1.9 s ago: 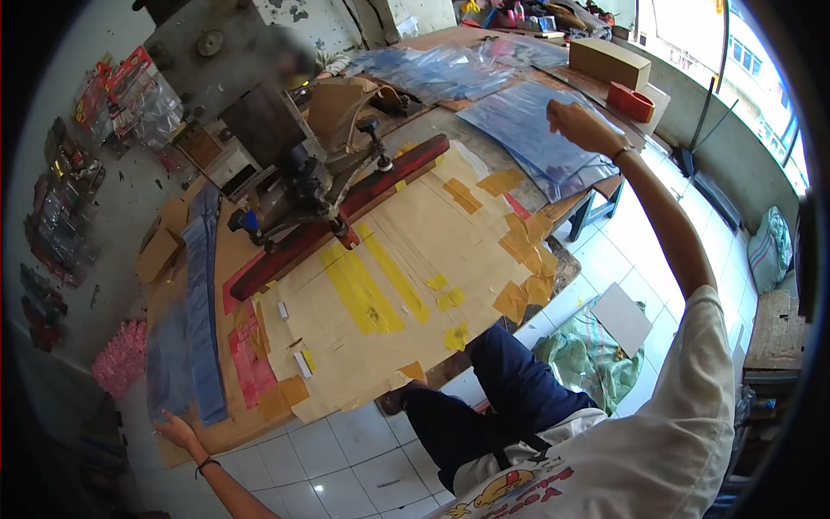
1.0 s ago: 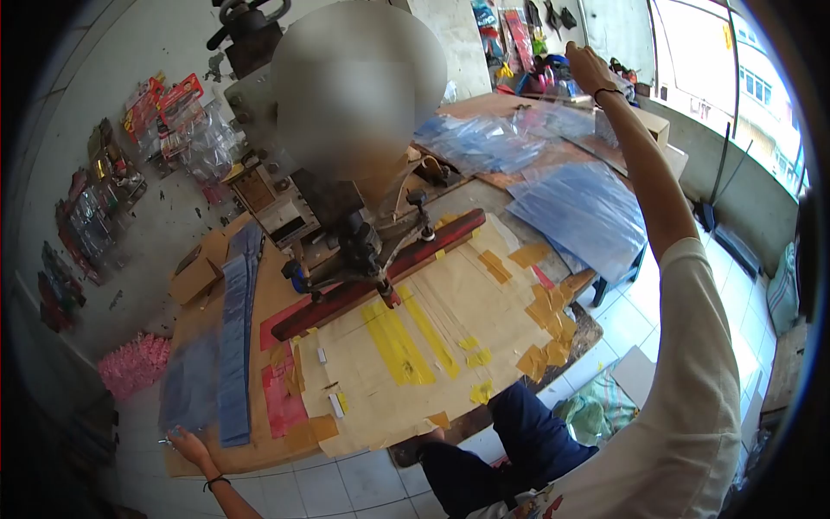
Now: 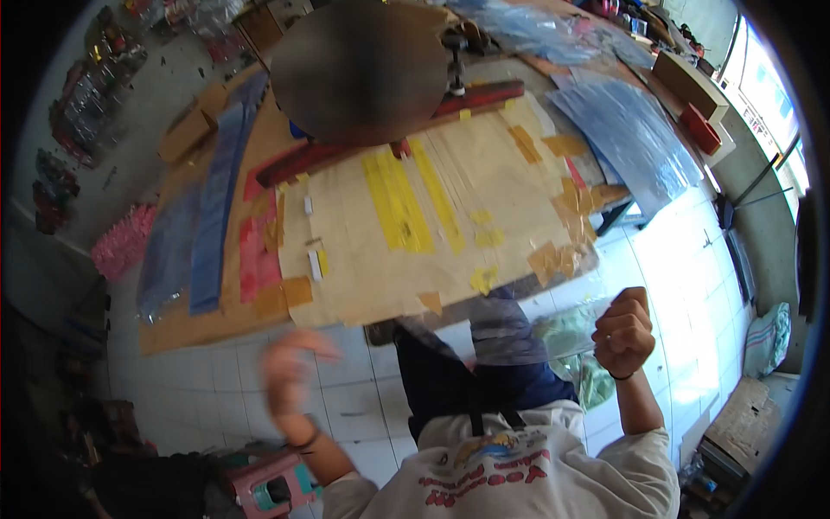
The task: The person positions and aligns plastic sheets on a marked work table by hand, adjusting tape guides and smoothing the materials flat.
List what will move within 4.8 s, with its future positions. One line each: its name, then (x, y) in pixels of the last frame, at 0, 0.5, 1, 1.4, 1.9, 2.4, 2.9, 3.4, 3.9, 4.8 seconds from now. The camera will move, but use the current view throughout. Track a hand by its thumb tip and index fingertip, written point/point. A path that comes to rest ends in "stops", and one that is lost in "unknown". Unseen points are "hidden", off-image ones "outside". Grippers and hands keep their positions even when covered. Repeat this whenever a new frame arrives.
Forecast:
clear plastic sheet: (545, 292) (545, 322) (528, 323) (519, 328) (517, 327) (515, 324) (500, 326) (493, 338) (432, 304) (466, 317)
left hand: (298, 363)/(327, 350) (514, 368)/(499, 349) (512, 337)/(515, 298) (500, 329)/(505, 290) (497, 323)/(504, 284) (494, 320)/(497, 282) (408, 309)/(429, 317) (261, 371)/(277, 375) (306, 387)/(321, 397) (410, 409)/(407, 415)
right hand: (593, 324)/(606, 344) (583, 341)/(590, 353) (529, 310)/(528, 287) (517, 316)/(515, 289) (512, 319)/(512, 286) (510, 313)/(508, 287) (557, 359)/(559, 346) (747, 248)/(748, 235) (402, 172)/(377, 159) (449, 418)/(426, 398)

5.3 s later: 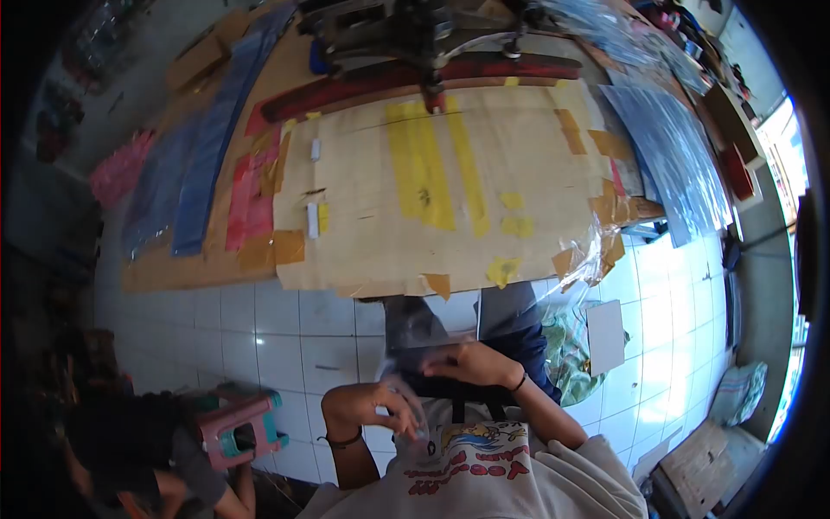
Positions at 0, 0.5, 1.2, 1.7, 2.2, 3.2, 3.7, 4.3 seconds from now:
clear plastic sheet: (486, 318) (513, 347) (490, 245) (456, 232) (442, 212) (432, 195) (433, 192) (430, 201)
left hand: (398, 433)/(392, 431) (434, 354)/(438, 297) (439, 254)/(402, 191) (407, 214)/(359, 160) (406, 197)/(361, 154) (374, 158)/(335, 123) (363, 149)/(330, 119) (364, 151)/(329, 119)
right hand: (433, 375)/(426, 364) (596, 399)/(583, 398) (622, 189)/(626, 150) (505, 178)/(503, 139) (501, 164)/(499, 128) (502, 147)/(501, 123) (489, 132)/(490, 102) (489, 131)/(490, 104)

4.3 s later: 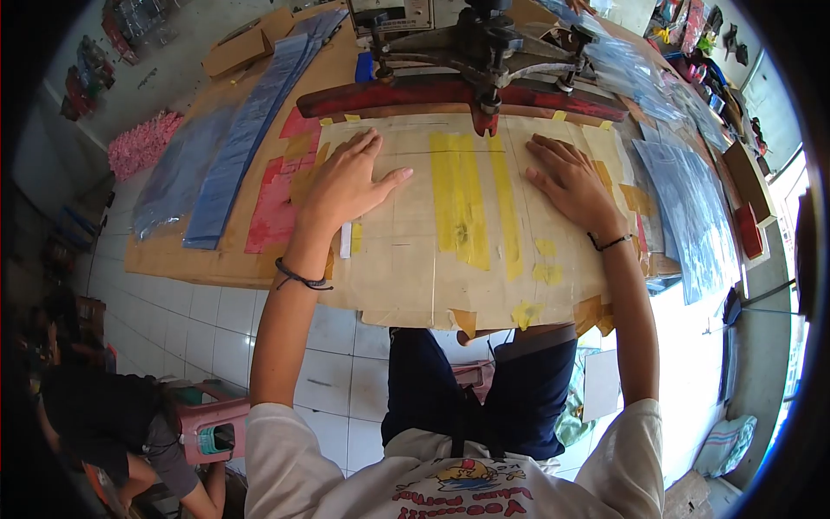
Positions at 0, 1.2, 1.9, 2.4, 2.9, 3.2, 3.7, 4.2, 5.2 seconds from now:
left hand: (405, 173)/(372, 134) (407, 168)/(373, 127) (404, 167)/(372, 127) (389, 155)/(371, 131) (361, 161)/(361, 151) (365, 167)/(365, 155) (373, 174)/(370, 152) (352, 150)/(352, 151) (364, 291)/(327, 251)
right hand: (532, 172)/(534, 145) (535, 171)/(538, 145) (536, 169)/(538, 144) (538, 169)/(538, 146) (542, 171)/(541, 149) (541, 170)/(541, 149) (542, 170)/(541, 148) (548, 166)/(551, 177) (621, 246)/(614, 235)

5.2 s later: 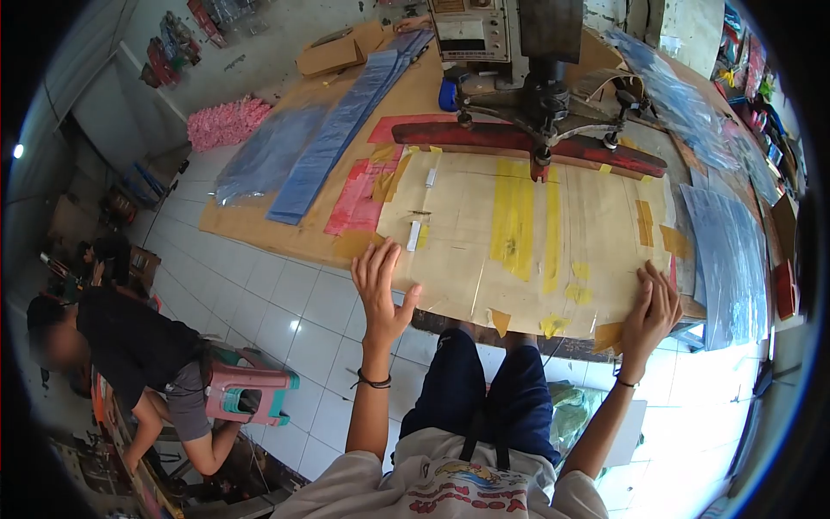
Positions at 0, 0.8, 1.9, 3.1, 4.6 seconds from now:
clear plastic sheet: (512, 249) (516, 246) (521, 246) (510, 252) (545, 268)
left hand: (421, 283)/(397, 244) (421, 285)/(398, 249) (420, 283)/(398, 248) (403, 283)/(391, 249) (572, 232)/(573, 212)
right hand: (648, 283)/(645, 273) (646, 291)/(641, 279) (645, 292)/(640, 281) (548, 257)/(552, 223) (594, 238)/(601, 212)

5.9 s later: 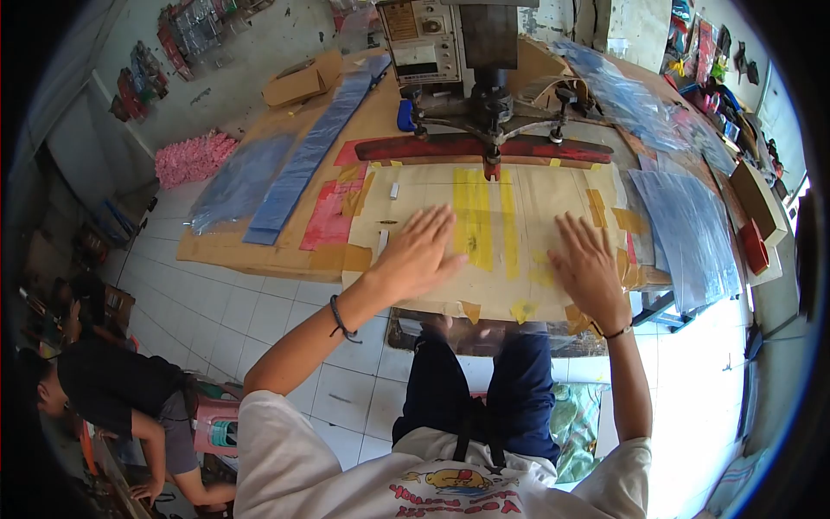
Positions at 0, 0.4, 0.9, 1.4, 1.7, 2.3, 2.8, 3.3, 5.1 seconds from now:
clear plastic sheet: (490, 266) (483, 256) (479, 240) (477, 243) (479, 242) (478, 242) (479, 239) stops
left hand: (457, 252)/(441, 210) (458, 220)/(438, 186) (445, 190)/(428, 165) (439, 187)/(425, 161) (436, 184)/(422, 160) (426, 182)/(418, 165) (410, 200)/(410, 185) stops
right hand: (552, 258)/(561, 225) (523, 220)/(525, 194) (512, 188)/(510, 170) (518, 185)/(523, 168) (517, 186)/(524, 168) (516, 189)/(523, 168) (539, 203)/(538, 196) (549, 222)/(546, 197) (549, 223)/(546, 198)

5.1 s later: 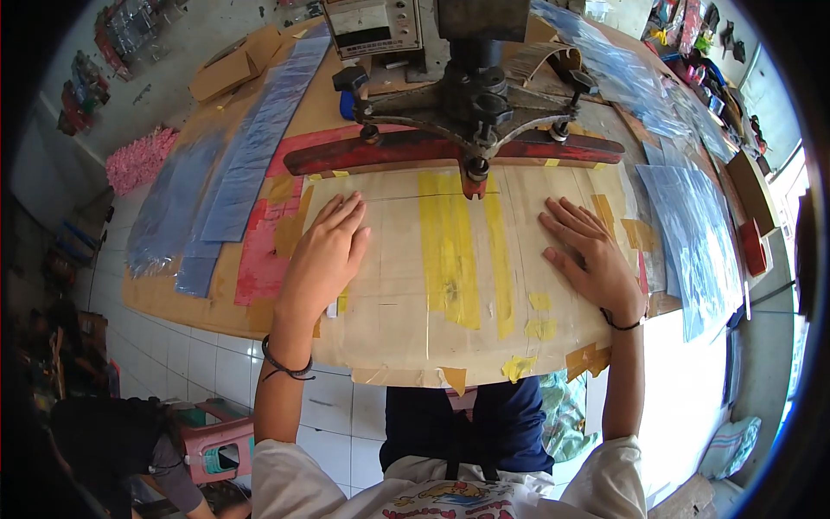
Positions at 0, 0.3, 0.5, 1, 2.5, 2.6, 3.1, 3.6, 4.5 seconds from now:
left hand: (364, 229)/(361, 203) (363, 229)/(361, 202) (364, 229)/(361, 203) (364, 229)/(361, 204) (338, 257)/(346, 240) (341, 257)/(349, 242) (339, 257)/(347, 240) (338, 260)/(349, 242) (334, 253)/(343, 241)
right hand: (550, 253)/(546, 216) (550, 251)/(547, 215) (551, 251)/(547, 215) (552, 250)/(547, 215) (579, 270)/(578, 247) (578, 273)/(576, 249) (575, 277)/(574, 250) (551, 245)/(554, 205) unknown

